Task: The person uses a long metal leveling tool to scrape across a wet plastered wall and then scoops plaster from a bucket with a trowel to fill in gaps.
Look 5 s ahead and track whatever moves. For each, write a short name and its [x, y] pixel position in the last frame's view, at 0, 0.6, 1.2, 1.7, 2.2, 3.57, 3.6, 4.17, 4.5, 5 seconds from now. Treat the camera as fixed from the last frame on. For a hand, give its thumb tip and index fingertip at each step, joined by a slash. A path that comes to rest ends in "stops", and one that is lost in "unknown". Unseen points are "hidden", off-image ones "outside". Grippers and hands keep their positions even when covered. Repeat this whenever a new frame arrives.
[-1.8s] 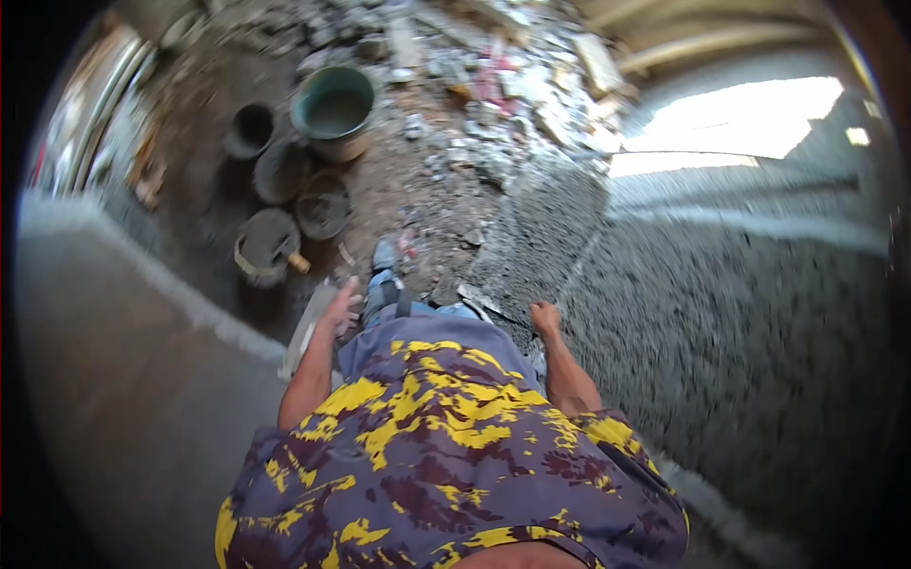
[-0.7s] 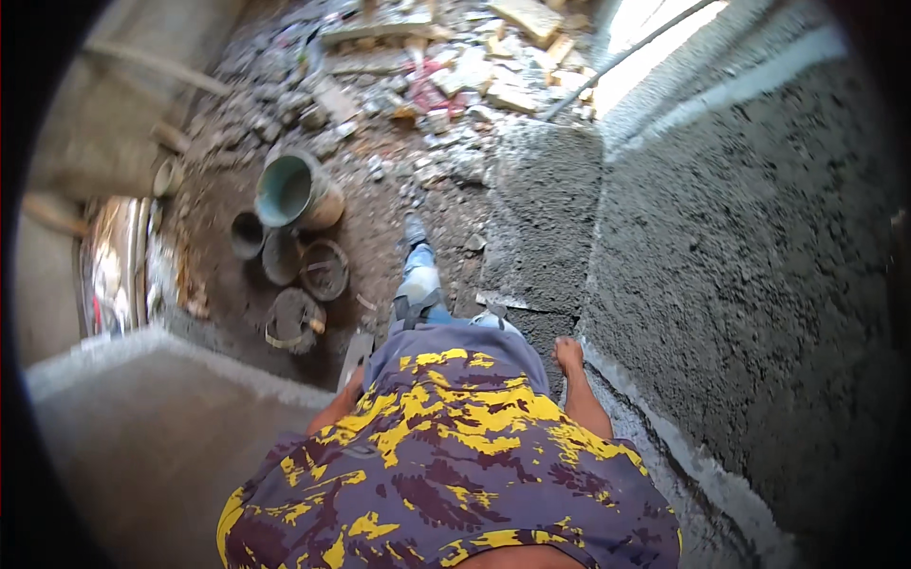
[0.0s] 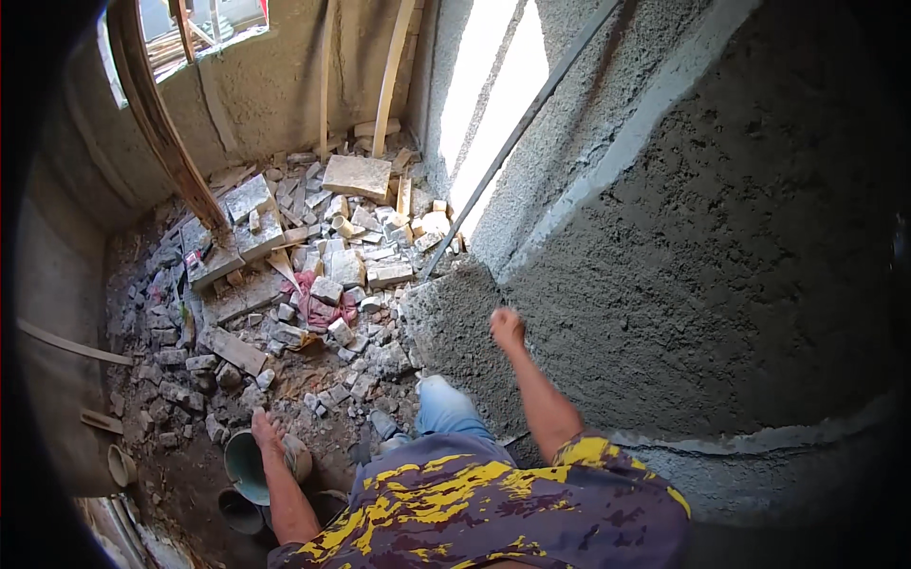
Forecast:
long metal leveling bar: [524, 122] [524, 122] [543, 66] [530, 83] [509, 196] [522, 364] [525, 361] [521, 345] [531, 352] [545, 356]
left hand: [259, 409]/[265, 409] [298, 403]/[304, 410] [293, 282]/[293, 292] [308, 192]/[305, 202] [381, 196]/[379, 205] [489, 253]/[488, 248] [488, 255]/[489, 247] [509, 272]/[508, 273] [526, 304]/[522, 305] [535, 319]/[532, 319]
right hand: [499, 313]/[496, 321] [576, 105]/[585, 113] [546, 71]/[560, 85] [539, 77]/[550, 86] [497, 165]/[506, 175] [596, 449]/[586, 447] [595, 447]/[584, 444] [569, 422]/[560, 420] [564, 427]/[560, 425] [570, 426]/[568, 426]

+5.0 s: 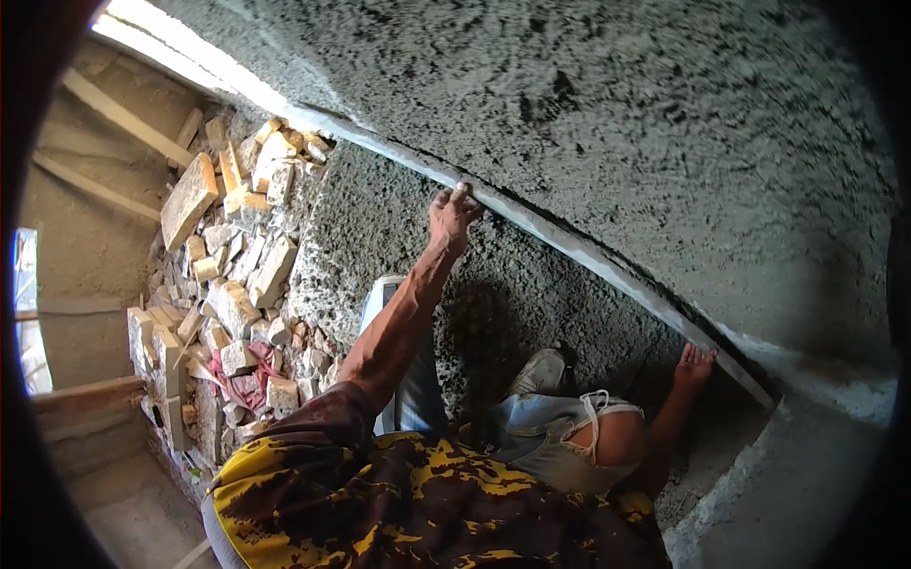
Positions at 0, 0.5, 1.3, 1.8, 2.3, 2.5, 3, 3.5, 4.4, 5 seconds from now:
long metal leveling bar: [555, 235] [601, 231] [552, 210] [526, 212] [506, 195] [517, 199] [503, 189] [535, 180] [566, 173] [530, 130]
left hand: [452, 187]/[453, 189] [446, 161]/[438, 152] [388, 138]/[396, 143] [373, 146]/[384, 153] [352, 128]/[362, 141] [425, 154]/[432, 157] [395, 140]/[406, 148] [341, 96]/[351, 97] [336, 83]/[321, 69] [269, 35]/[288, 39]
right hand: [697, 340]/[691, 334] [708, 306]/[695, 298] [711, 309]/[705, 300] [714, 325]/[713, 317] [711, 317]/[717, 308] [730, 339]/[727, 335] [727, 331]/[716, 341] [731, 300]/[717, 288] [757, 316]/[740, 302] [764, 316]/[753, 301]

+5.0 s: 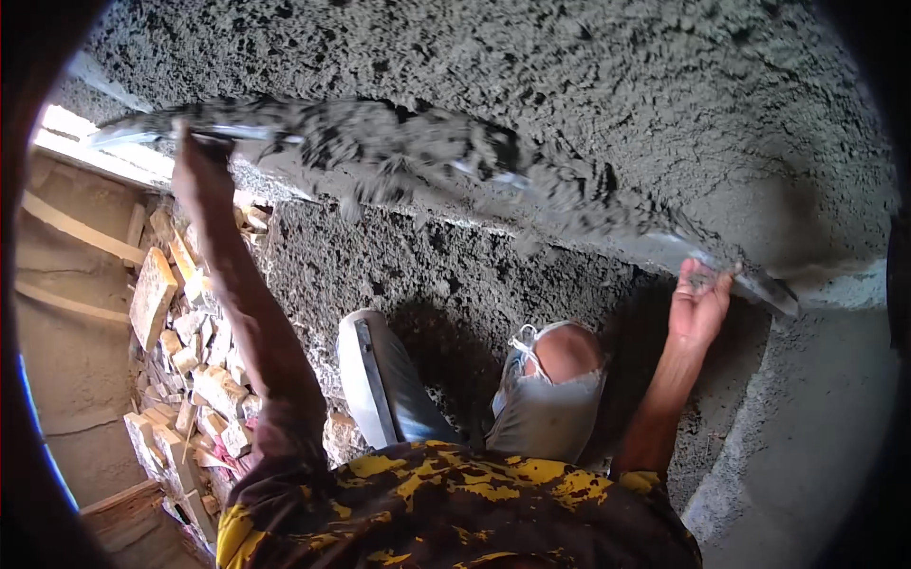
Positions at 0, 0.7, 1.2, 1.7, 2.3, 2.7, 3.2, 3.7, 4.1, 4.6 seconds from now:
long metal leveling bar: [448, 159] [410, 126] [331, 72] [545, 109] [628, 139] [636, 150] [668, 166] [621, 93] [569, 15] outside
left hand: [203, 122]/[222, 120] [156, 121]/[191, 112] [124, 107]/[149, 102] [215, 60]/[202, 57] [197, 49]/[176, 64] [241, 29]/[237, 43] [224, 38]/[239, 40] [194, 42]/[179, 53] [108, 68]/[121, 58] unknown
right hand: [739, 272]/[725, 259] [761, 270]/[751, 252] [795, 268]/[783, 252] [794, 274]/[784, 264] [805, 261]/[787, 254] [807, 287]/[792, 280] [817, 275]/[800, 268] [838, 259]/[827, 261] [843, 227]/[834, 247] [852, 273]/[840, 277]

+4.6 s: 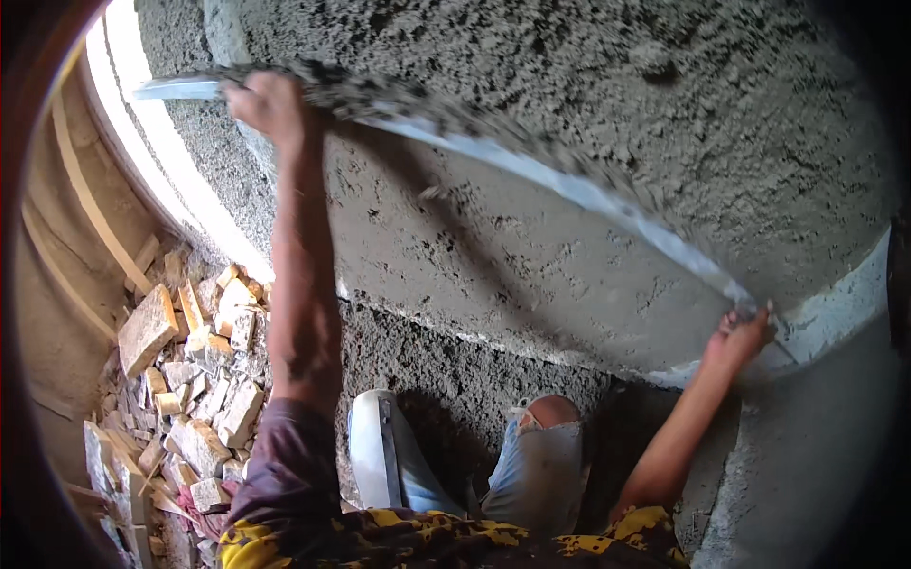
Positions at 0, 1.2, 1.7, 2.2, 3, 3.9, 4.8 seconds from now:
long metal leveling bar: [491, 152] [504, 84] [595, 88] [591, 130] [598, 94] outside [626, 6]
left hand: [275, 76]/[256, 70] [276, 48]/[251, 52] [318, 3]/[289, 0] [334, 43]/[320, 41] outside unknown
right hand: [772, 312]/[770, 323] [805, 302]/[788, 307] [811, 292]/[805, 296] [815, 305]/[809, 308] [845, 302]/[845, 301] [865, 249]/[860, 251] [860, 291]/[847, 286]

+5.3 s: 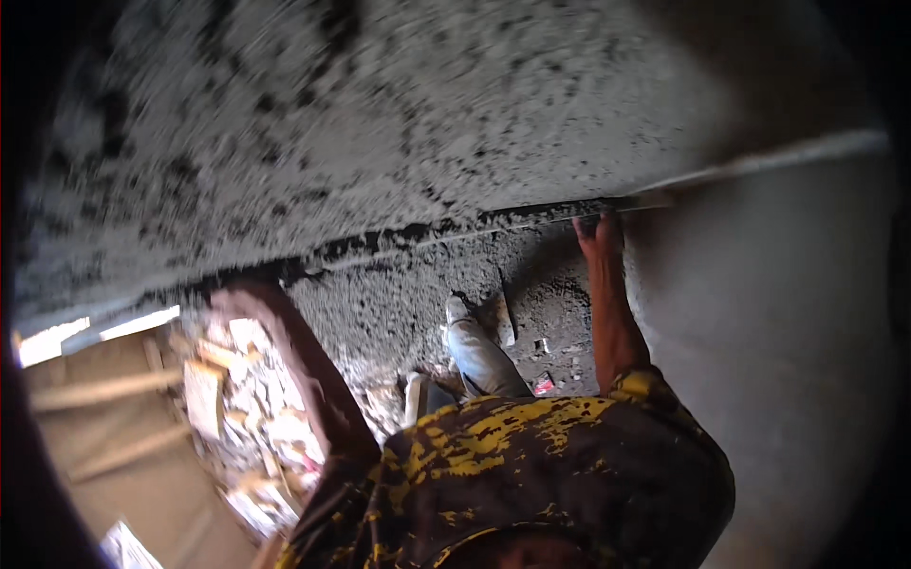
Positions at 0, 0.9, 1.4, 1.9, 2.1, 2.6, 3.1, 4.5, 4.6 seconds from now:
long metal leveling bar: [399, 242] [399, 229] [357, 240] [350, 242] [351, 232] [341, 188] [338, 245] [455, 474] [426, 462]
left hand: [228, 264]/[215, 279] [137, 267]/[124, 286] [94, 287]/[83, 298] [84, 303]/[77, 325] [70, 316]/[69, 337] unknown
right hand: [602, 206]/[596, 203] [591, 198]/[581, 187] [619, 200]/[607, 191] [652, 209]/[643, 198] [662, 200]/[648, 183] [717, 190]/[698, 177] [624, 212]/[613, 205] [501, 354]/[493, 344] [468, 360]/[456, 361]

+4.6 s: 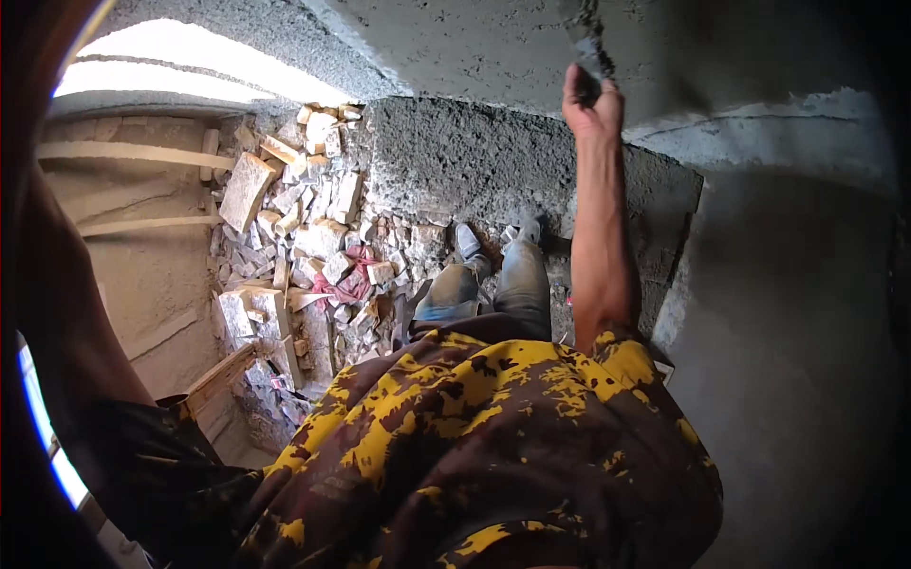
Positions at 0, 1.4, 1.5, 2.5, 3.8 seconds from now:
long metal leveling bar: [584, 28] [553, 129] [551, 125] [243, 143] [183, 31]
left hand: outside [631, 250]/[569, 208] [615, 253]/[562, 208] [189, 125]/[193, 114] [253, 72]/[231, 81]
right hand: [599, 72]/[593, 60] [654, 282]/[645, 276] [649, 281]/[641, 277] [588, 328]/[584, 329] [583, 325]/[587, 326]

